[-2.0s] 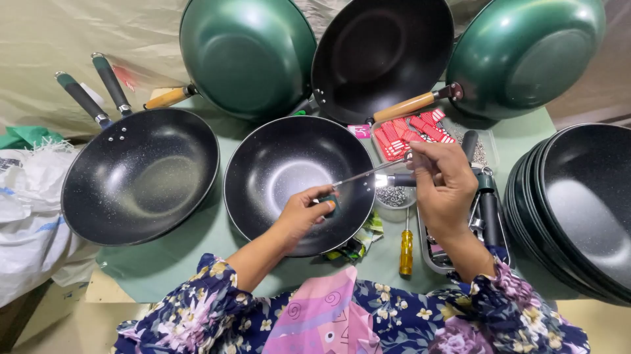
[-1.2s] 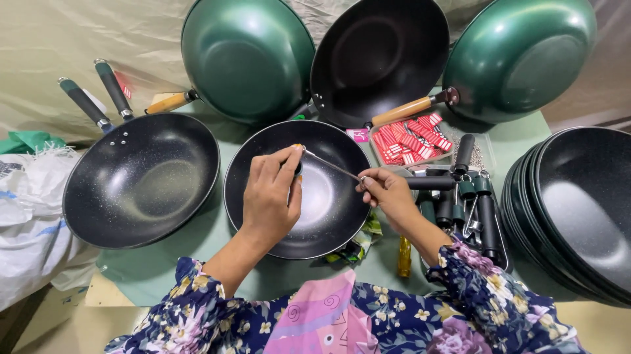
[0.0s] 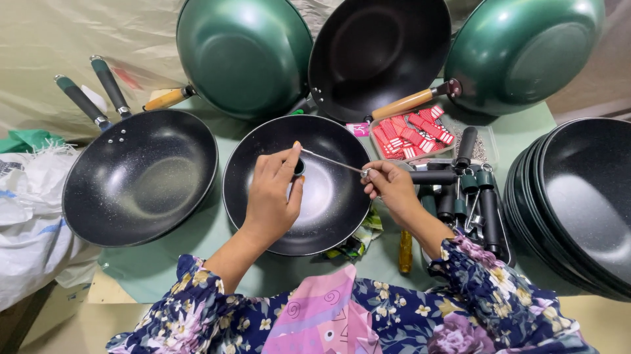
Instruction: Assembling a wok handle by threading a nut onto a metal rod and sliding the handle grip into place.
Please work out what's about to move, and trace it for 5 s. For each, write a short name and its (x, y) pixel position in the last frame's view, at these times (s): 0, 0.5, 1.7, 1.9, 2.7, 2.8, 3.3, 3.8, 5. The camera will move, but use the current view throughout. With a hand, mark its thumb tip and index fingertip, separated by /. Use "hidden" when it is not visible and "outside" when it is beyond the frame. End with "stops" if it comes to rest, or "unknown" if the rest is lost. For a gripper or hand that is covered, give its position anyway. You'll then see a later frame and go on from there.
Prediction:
thin metal rod with ring end and nut: (333, 161) (361, 164) (335, 164) (339, 165) (337, 162) (340, 159) (353, 168) (351, 167) (322, 175)
dark green handle end cap: (298, 168) (319, 199) (294, 170) (299, 172) (290, 180) (289, 180) (307, 200) (306, 197) (272, 179)
left hand: (297, 177)/(299, 145) (322, 200)/(318, 179) (297, 179)/(299, 143) (298, 180)/(306, 145) (288, 180)/(298, 152) (287, 180)/(298, 154) (313, 195)/(316, 180) (314, 192)/(315, 178) (290, 162)/(293, 159)
right hand: (371, 171)/(363, 168) (406, 145)/(409, 137) (373, 176)/(365, 177) (373, 174)/(365, 176) (383, 168)/(374, 168) (387, 163)/(379, 163) (393, 153)/(387, 152) (395, 155)/(388, 149) (354, 187)/(346, 189)

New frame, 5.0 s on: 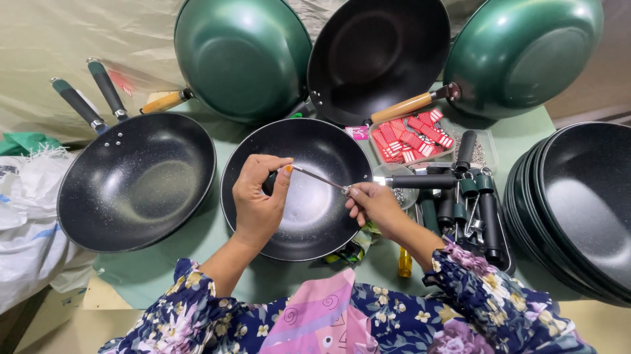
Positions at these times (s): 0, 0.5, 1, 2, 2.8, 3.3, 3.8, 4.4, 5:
thin metal rod with ring end and nut: (320, 178) (342, 163) (352, 171) (340, 181) (330, 170) (315, 180) (317, 170) (346, 167) (345, 173)
dark green handle end cap: (270, 183) (283, 186) (305, 202) (298, 201) (272, 179) (262, 178) (267, 176) (295, 196) (296, 197)
left hand: (288, 165)/(292, 163) (298, 177)/(299, 170) (315, 196)/(316, 186) (312, 191)/(310, 190) (292, 166)/(292, 160) (282, 162)/(280, 159) (285, 165)/(284, 153) (304, 184)/(306, 177) (310, 188)/(309, 183)
right hand: (353, 190)/(345, 192) (392, 156)/(387, 156) (393, 156)/(388, 150) (369, 175)/(364, 169) (374, 174)/(367, 176) (347, 195)/(340, 199) (356, 185)/(349, 189) (386, 158)/(381, 157) (382, 163)/(373, 159)

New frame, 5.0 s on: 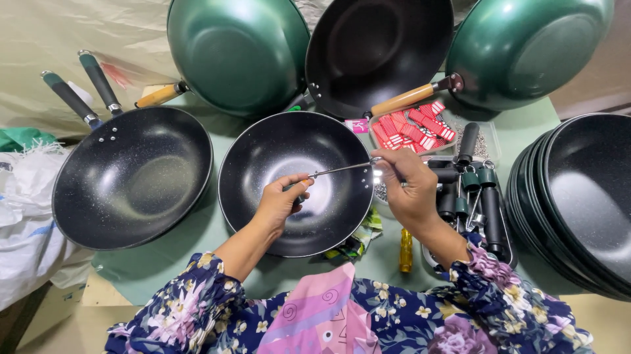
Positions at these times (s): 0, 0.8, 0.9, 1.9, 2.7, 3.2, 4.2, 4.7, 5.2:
thin metal rod with ring end and nut: (343, 168) (333, 176) (330, 177) (333, 168) (327, 170) (334, 160) (347, 168) (337, 163) (324, 169)
dark green handle end cap: (294, 193) (287, 187) (285, 187) (272, 177) (282, 184) (275, 177) (299, 197) (280, 183) (265, 174)
left hand: (307, 183)/(306, 178) (306, 181)/(300, 181) (303, 182)/(298, 181) (294, 165)/(292, 162) (297, 168)/(300, 160) (290, 169)/(291, 157) (315, 188)/(312, 181) (294, 169)/(293, 167) (285, 163)/(284, 157)
right hand: (381, 158)/(372, 154) (362, 173)/(354, 165) (359, 175)/(353, 168) (371, 171)/(369, 166) (360, 178)/(354, 176) (379, 161)/(378, 155) (383, 155)/(377, 146) (385, 158)/(385, 152) (365, 175)/(361, 169)

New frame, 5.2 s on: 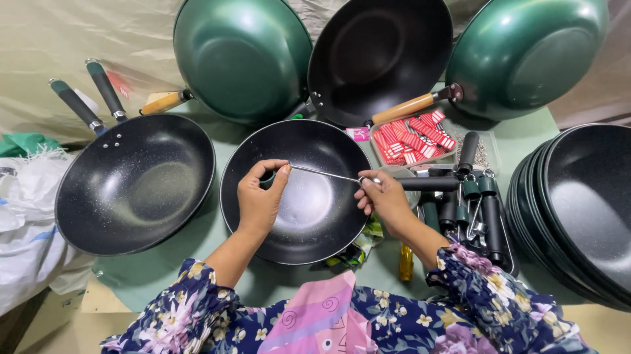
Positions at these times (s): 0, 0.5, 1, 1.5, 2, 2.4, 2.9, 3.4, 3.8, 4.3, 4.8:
thin metal rod with ring end and nut: (325, 174) (333, 169) (334, 181) (332, 177) (342, 162) (347, 171) (342, 169) (328, 174) (334, 176) (331, 183) (333, 168)
dark green handle end cap: (267, 179) (285, 187) (292, 197) (287, 194) (290, 194) (300, 203) (287, 197) (270, 181) (294, 196) (291, 200) (270, 184)
left hand: (287, 168)/(286, 162) (300, 177)/(301, 154) (312, 183)/(314, 173) (305, 178)/(307, 172) (304, 187)/(298, 166) (314, 194)/(312, 179) (301, 190)/(300, 177) (288, 169)/(292, 167) (303, 177)/(310, 163) (306, 177)/(308, 176) (287, 176)/(289, 168)
right hand: (366, 180)/(361, 175) (367, 179)/(360, 174) (359, 184)/(350, 181) (364, 181)/(356, 177) (393, 156)/(386, 151) (388, 161)/(381, 152) (390, 159)/(386, 154) (371, 177)/(363, 178) (363, 184)/(353, 186) (362, 185)/(351, 187) (383, 166)/(375, 163)

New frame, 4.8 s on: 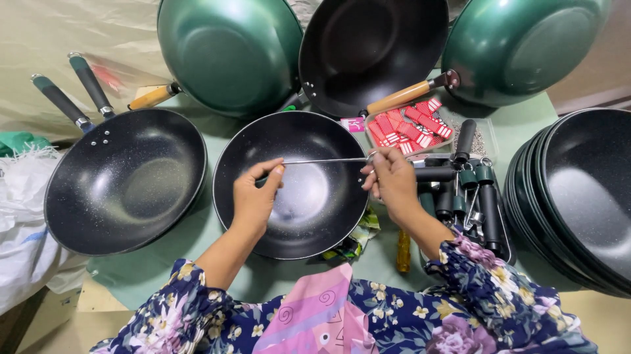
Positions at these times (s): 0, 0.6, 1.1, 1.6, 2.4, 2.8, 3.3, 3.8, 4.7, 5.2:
thin metal rod with ring end and nut: (327, 160) (337, 172) (338, 171) (327, 167) (328, 172) (322, 170) (319, 160) (336, 171) (319, 164) (318, 167)
dark green handle end cap: (262, 178) (296, 204) (296, 204) (265, 178) (280, 190) (269, 184) (258, 180) (292, 202) (258, 175) (264, 179)
left hand: (279, 169)/(281, 161) (307, 187)/(307, 180) (306, 186)/(308, 181) (286, 165)/(285, 159) (297, 173)/(304, 164) (285, 167)/(290, 162) (275, 167)/(274, 160) (302, 185)/(306, 177) (277, 161)/(277, 156) (281, 161)/(283, 157)
right hand: (378, 156)/(370, 154) (374, 160)/(363, 154) (378, 159)/(366, 148) (368, 167)/(364, 164) (358, 174)/(349, 175) (357, 173)/(350, 173) (371, 155)/(362, 153) (370, 163)/(363, 156) (366, 168)/(357, 174) (356, 175)/(349, 183)

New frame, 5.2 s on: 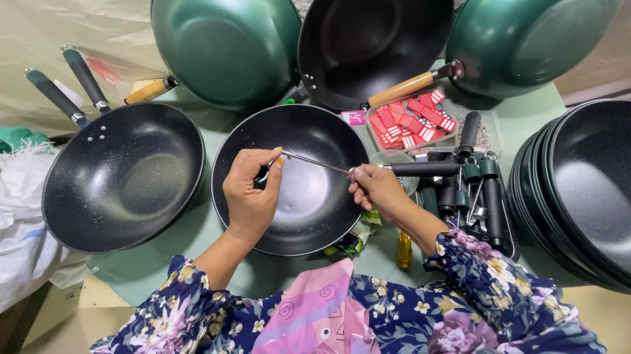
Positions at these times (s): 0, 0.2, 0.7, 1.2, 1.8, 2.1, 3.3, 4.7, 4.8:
thin metal rod with ring end and nut: (317, 162) (318, 162) (317, 159) (332, 158) (339, 162) (335, 160) (328, 167) (344, 159) (342, 158)
dark green handle end cap: (261, 176) (262, 176) (255, 172) (278, 187) (291, 197) (284, 191) stops
left hand: (279, 157)/(281, 153) (279, 158)/(281, 152) (271, 157)/(274, 151) (295, 174)/(292, 167) (306, 180)/(304, 173) (295, 175)/(296, 171) (297, 172)/(308, 156) (306, 180)/(305, 172) (303, 178)/(301, 171)
right hand: (356, 170)/(350, 178) (357, 169)/(351, 177) (364, 163)/(358, 170) (379, 144)/(370, 150) (381, 150)/(372, 154) (382, 147)/(373, 145) (351, 176)/(342, 184) (386, 144)/(379, 136) (386, 141)/(379, 134)

